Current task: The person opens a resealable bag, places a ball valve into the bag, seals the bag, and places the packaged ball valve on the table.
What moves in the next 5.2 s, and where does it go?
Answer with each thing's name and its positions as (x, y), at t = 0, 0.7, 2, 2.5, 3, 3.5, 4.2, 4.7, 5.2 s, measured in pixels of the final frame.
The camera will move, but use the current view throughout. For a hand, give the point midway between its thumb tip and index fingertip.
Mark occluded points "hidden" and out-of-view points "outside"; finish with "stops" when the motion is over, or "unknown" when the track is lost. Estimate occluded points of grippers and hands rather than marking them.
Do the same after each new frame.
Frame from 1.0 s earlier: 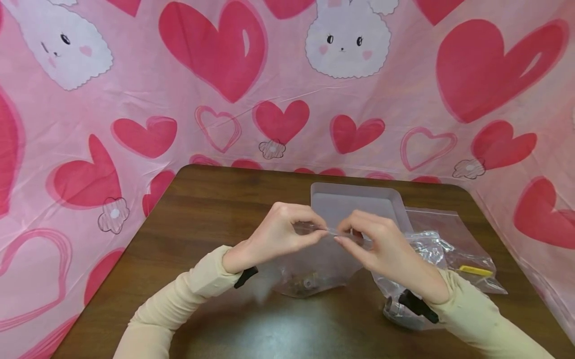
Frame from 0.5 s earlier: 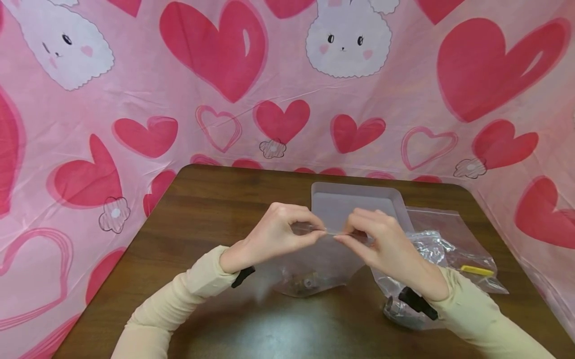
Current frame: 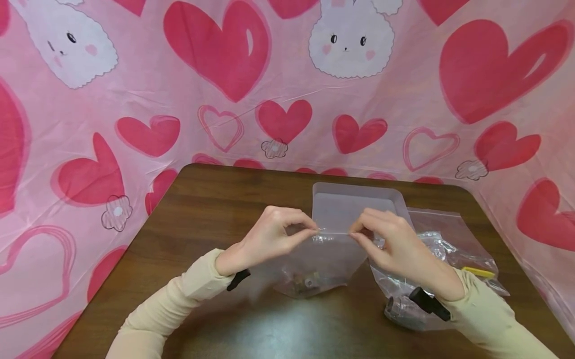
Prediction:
clear resealable bag containing a brass ball valve: (317, 261) (321, 254) (321, 253) (321, 253) (317, 253) (300, 251) (278, 237) stops
left hand: (319, 235) (304, 225) (296, 221) (293, 220) (289, 217) (270, 216) (247, 189) (249, 186) (253, 190)
right hand: (352, 240) (377, 242) (374, 240) (355, 260) (336, 271) (322, 273) (304, 270) (300, 263) (299, 258)

